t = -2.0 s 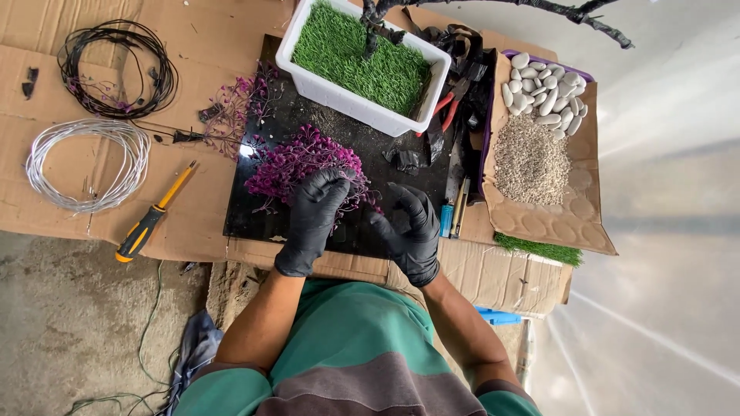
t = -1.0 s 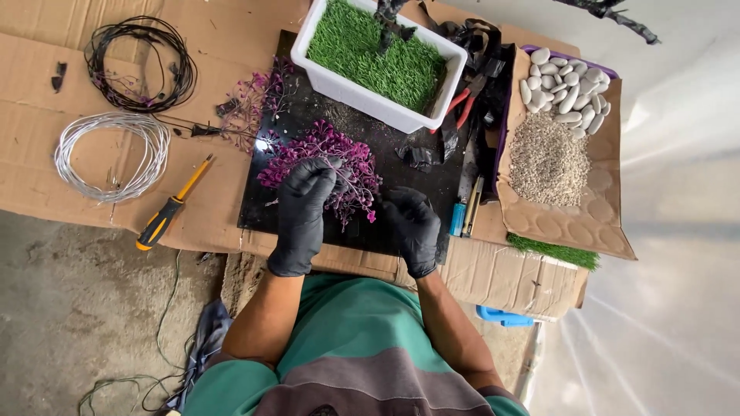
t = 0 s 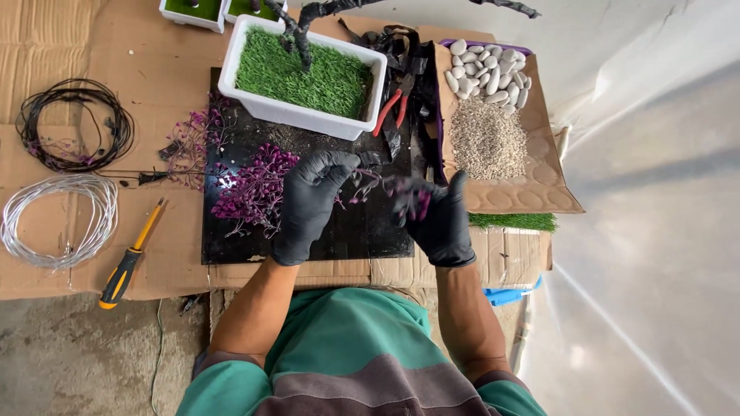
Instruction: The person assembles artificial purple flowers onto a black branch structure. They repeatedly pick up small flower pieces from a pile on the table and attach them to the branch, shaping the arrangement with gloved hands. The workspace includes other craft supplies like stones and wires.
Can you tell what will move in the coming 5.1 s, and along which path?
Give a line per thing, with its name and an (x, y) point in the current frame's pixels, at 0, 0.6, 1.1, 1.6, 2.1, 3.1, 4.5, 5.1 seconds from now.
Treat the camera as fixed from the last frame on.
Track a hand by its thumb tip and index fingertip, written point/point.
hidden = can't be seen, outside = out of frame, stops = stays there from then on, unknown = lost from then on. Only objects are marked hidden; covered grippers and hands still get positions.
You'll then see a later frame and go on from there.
purple flower sprig: (391, 191) (502, 146) (564, 129) (654, 60) outside (651, 5) (614, 22) (609, 27)
left hand: (357, 167)/(357, 156) (435, 153)/(434, 149) (498, 121)/(498, 116) outside outside outside outside outside
right hand: (443, 176)/(405, 185) (442, 150)/(450, 147) (498, 117)/(497, 125) (596, 14)/(594, 12) outside outside outside outside

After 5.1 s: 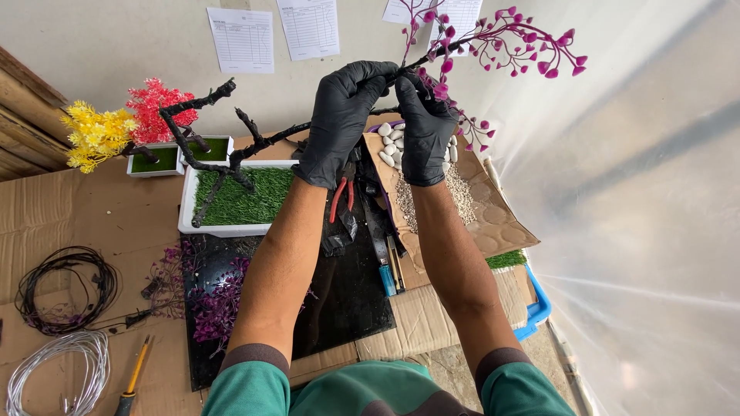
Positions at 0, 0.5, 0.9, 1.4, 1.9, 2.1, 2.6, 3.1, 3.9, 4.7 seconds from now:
purple flower sprig: hidden hidden hidden hidden hidden hidden hidden (315, 256) (276, 279) (275, 271)
left hand: (386, 78)/(395, 67) (379, 87)/(387, 73) (375, 94)/(381, 71) (378, 128)/(367, 87) (332, 308)/(330, 293) (267, 333)/(257, 321) (278, 325)/(261, 315) (275, 319)/(261, 311) (305, 307)/(303, 307) (311, 293)/(311, 291)
right hand: (402, 82)/(406, 70) (392, 83)/(394, 76) (387, 88)/(386, 83) (380, 97)/(380, 91) (351, 226)/(352, 226) (317, 287)/(316, 279) (307, 300)/(313, 295) (333, 285)/(335, 281) (304, 311)/(310, 312) (310, 303)/(320, 300)

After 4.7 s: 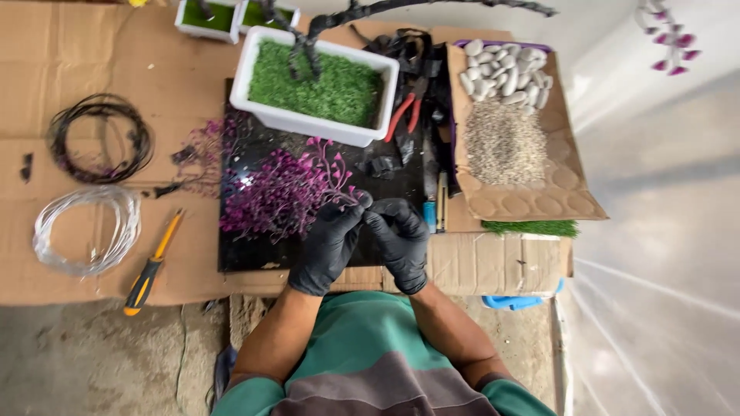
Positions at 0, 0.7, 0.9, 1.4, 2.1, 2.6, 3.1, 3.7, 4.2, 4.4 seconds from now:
purple flower sprig: (333, 171) (392, 150) (419, 135) outside outside outside outside outside outside outside
left hand: (364, 204)/(365, 202) (435, 189)/(422, 181) (470, 170)/(461, 167) outside outside outside outside outside outside outside
right hand: (362, 214)/(374, 213) (423, 192)/(432, 192) (452, 176)/(458, 177) (519, 91)/(519, 83) outside outside outside outside stops

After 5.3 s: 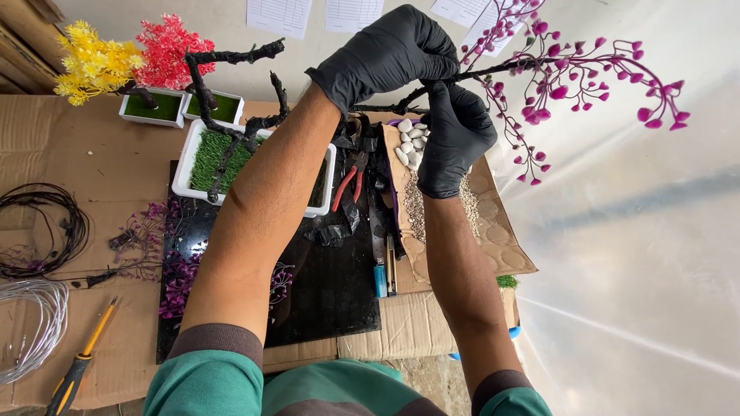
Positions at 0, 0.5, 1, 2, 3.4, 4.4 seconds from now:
purple flower sprig: (491, 35) (486, 30) (482, 30) (483, 31) (472, 34) (477, 37)
left hand: (459, 66)/(454, 67) (456, 72)/(453, 68) (452, 71)/(451, 72) (452, 53)/(453, 60) (448, 54)/(444, 67) (452, 47)/(435, 62)
right hand: (434, 82)/(433, 94) (437, 84)/(438, 86) (437, 83)/(440, 84) (438, 79)/(440, 75) (452, 75)/(458, 67) (450, 83)/(456, 73)

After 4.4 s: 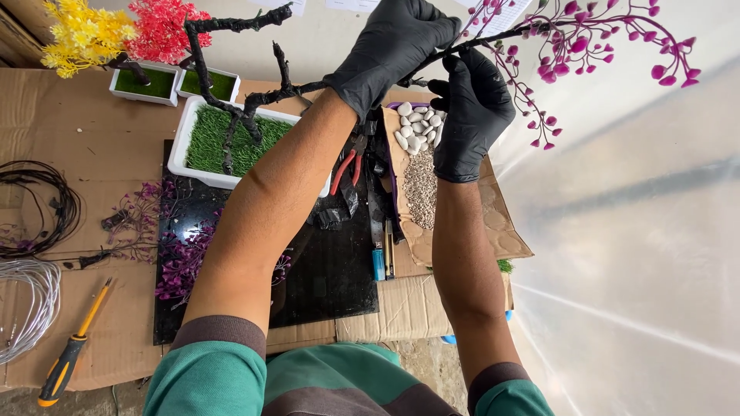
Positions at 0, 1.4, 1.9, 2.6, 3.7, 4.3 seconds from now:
purple flower sprig: hidden hidden hidden hidden (288, 262) (301, 237)
left hand: (459, 24)/(442, 39) (273, 293)/(278, 276) (234, 315)/(226, 314) (228, 304)/(220, 309) (269, 293)/(259, 278) (244, 287)/(236, 279)
right hand: (457, 61)/(463, 51) (449, 53)/(447, 70) (294, 233)/(294, 229) (305, 258)/(309, 254) (287, 248)/(292, 235) (311, 249)/(309, 252)

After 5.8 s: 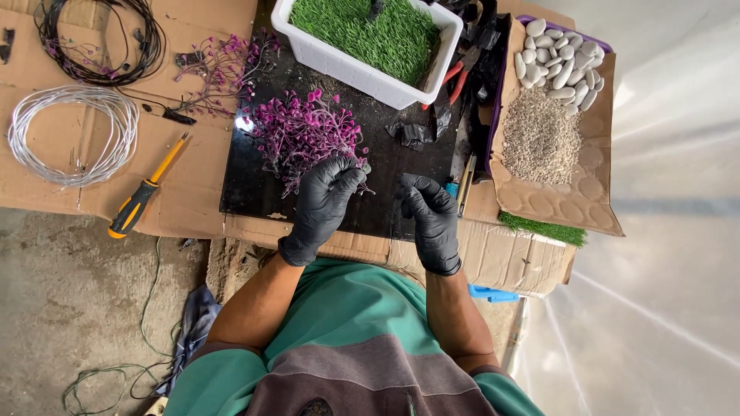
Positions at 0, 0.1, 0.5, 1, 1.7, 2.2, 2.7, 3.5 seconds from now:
purple flower sprig: (345, 136) (347, 136) (386, 120) (382, 163) (515, 202) (572, 188) (716, 71) outside
left hand: (364, 170)/(365, 169) (365, 171)/(367, 170) (379, 177)/(379, 175) (408, 166)/(401, 163) (476, 172)/(491, 159) (534, 147)/(543, 142) (663, 27)/(688, 7) outside
right hand: (405, 187)/(403, 180) (405, 186)/(403, 180) (400, 185)/(403, 179) (413, 185)/(421, 178) (461, 176)/(473, 175) (520, 150)/(528, 152) (643, 41)/(669, 41) outside

